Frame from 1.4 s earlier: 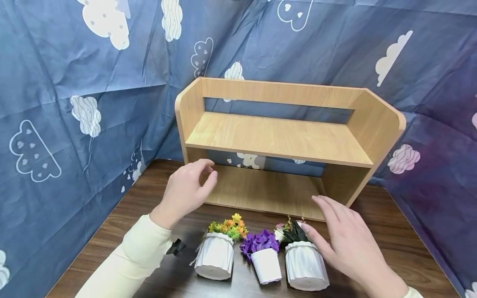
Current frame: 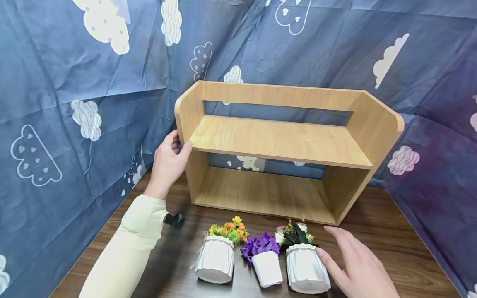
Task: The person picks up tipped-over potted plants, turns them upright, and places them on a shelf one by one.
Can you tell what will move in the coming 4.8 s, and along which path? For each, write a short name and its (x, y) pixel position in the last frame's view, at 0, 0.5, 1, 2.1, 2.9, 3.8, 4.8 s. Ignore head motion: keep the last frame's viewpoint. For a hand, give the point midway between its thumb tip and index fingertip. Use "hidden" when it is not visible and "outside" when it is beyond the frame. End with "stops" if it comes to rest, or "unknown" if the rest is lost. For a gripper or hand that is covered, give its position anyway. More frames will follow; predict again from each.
white pot of pink and white roses: (305, 260) (305, 260) (305, 260) (305, 260) (305, 260) (306, 259) (312, 244)
right hand: (327, 240) (330, 247) (329, 250) (327, 259) (322, 256) (324, 257) (331, 252)

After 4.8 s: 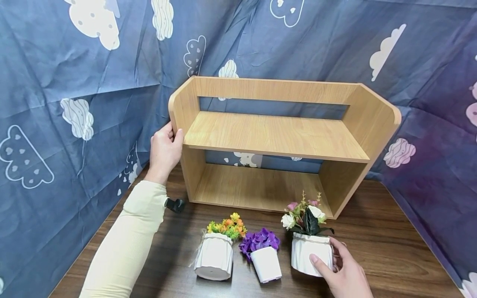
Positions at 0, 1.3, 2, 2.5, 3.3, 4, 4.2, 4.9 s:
white pot of pink and white roses: (309, 239) (314, 247) (317, 253) (318, 254) (318, 252) (319, 253) (322, 249) (324, 234)
right hand: (329, 246) (329, 263) (329, 266) (331, 271) (329, 268) (330, 269) (333, 267) (338, 246)

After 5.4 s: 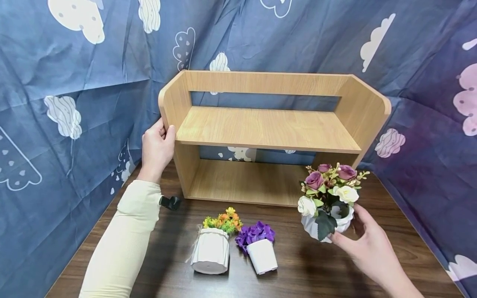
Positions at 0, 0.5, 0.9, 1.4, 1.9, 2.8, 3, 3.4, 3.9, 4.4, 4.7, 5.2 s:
white pot of pink and white roses: (329, 204) (332, 186) (335, 170) (337, 153) (337, 135) (335, 122) (331, 119) (330, 116) (327, 113) stops
right hand: (342, 219) (347, 200) (347, 184) (348, 168) (347, 152) (344, 135) (340, 133) (338, 129) (333, 126) (333, 123) (341, 122) (354, 144)

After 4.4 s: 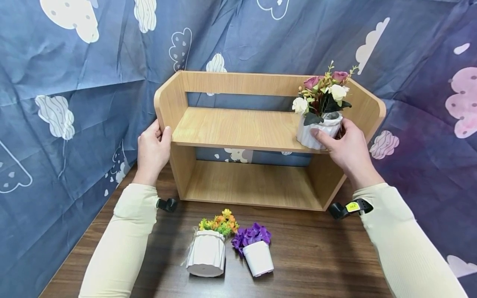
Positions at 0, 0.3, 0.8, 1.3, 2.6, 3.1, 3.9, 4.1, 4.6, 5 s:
right hand: (330, 125) (337, 124) (350, 146) (333, 174) (293, 230) (286, 243) (272, 250) (270, 251) stops

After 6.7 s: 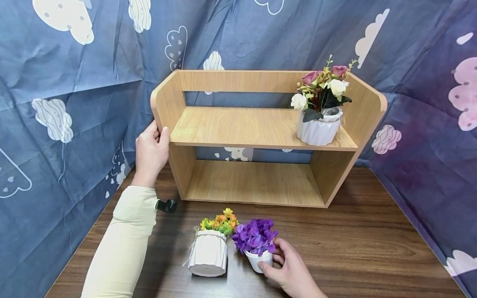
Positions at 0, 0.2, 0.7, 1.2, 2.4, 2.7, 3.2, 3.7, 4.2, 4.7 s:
small white pot of purple flowers: (257, 244) (256, 244) (256, 246) (259, 251) (259, 249) (259, 249) (260, 247) (259, 229) (257, 215) (258, 199)
right hand: (270, 255) (269, 255) (268, 258) (272, 259) (270, 257) (268, 256) (269, 254) (268, 238) (267, 223) (269, 208)

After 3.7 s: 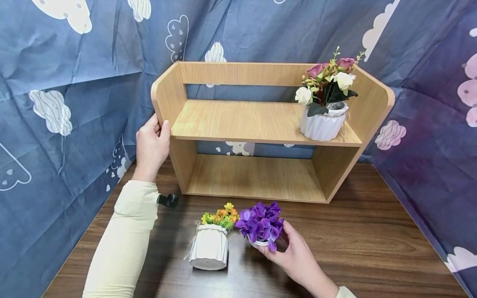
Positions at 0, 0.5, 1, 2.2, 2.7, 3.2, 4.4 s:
small white pot of purple flowers: (260, 225) (259, 211) (260, 195) (269, 158) (269, 142) (268, 130) (264, 114)
right hand: (269, 234) (269, 219) (271, 204) (280, 169) (280, 151) (280, 139) (275, 121)

